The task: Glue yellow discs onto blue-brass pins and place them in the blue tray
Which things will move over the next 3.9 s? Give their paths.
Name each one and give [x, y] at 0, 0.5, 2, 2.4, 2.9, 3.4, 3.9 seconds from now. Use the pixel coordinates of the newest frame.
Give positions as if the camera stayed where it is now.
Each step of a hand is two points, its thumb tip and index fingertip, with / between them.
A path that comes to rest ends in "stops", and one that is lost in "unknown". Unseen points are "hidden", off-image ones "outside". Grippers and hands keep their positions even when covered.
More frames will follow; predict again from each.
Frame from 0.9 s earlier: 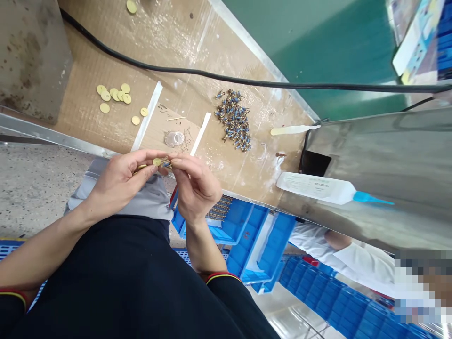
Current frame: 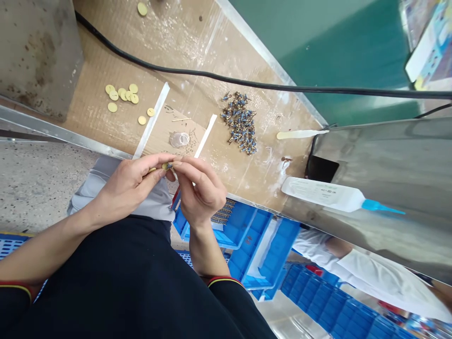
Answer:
yellow disc: [165, 167] [164, 169] [171, 183] [172, 187] [175, 186] [177, 187] [175, 175]
blue-brass pin: [170, 167] [167, 170] [174, 186] [174, 188] [179, 194] [181, 192] [179, 176]
left hand: [169, 170]/[179, 162] [167, 173]/[179, 168] [167, 187]/[194, 173] [167, 187]/[197, 175] [172, 191]/[195, 167] [173, 191]/[198, 167] [185, 180]/[191, 168]
right hand: [178, 170]/[172, 165] [174, 179]/[170, 172] [177, 193]/[179, 192] [175, 194]/[177, 195] [180, 186]/[180, 184] [183, 187]/[183, 185] [181, 181]/[180, 174]

